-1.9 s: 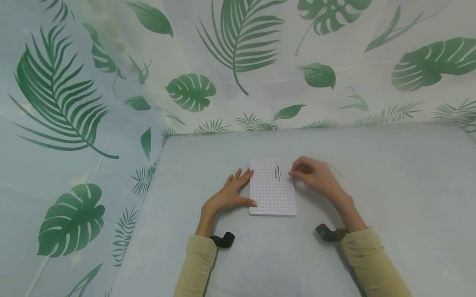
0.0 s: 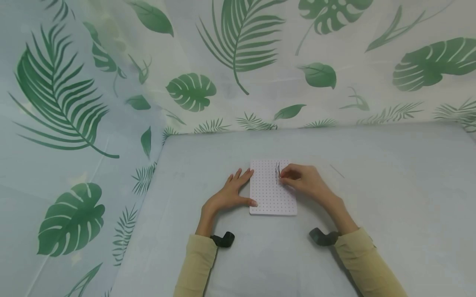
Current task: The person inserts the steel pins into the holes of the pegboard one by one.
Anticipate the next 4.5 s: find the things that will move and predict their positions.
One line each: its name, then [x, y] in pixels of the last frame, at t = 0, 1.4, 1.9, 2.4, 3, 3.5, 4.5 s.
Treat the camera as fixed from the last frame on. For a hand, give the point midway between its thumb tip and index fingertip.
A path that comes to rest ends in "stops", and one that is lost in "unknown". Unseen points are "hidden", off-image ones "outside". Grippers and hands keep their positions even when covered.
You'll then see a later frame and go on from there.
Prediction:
thin steel pin: [337, 172] [337, 172] [337, 172] [339, 169] [341, 168] [342, 167] [312, 170]
right hand: [289, 179] [344, 161] [352, 168] [348, 170] [347, 168] [349, 163] [322, 168]

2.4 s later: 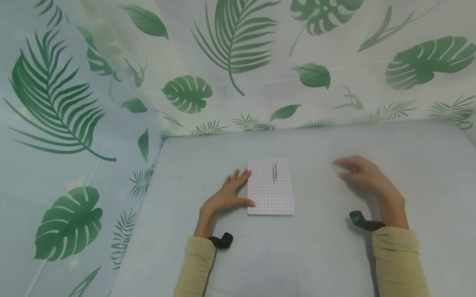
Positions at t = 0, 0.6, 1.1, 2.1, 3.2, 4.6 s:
thin steel pin: [335, 168] [336, 167] [338, 166] [308, 169] [278, 176] [276, 177]
right hand: [345, 169] [344, 167] [345, 162] [318, 167] [289, 175] [285, 180]

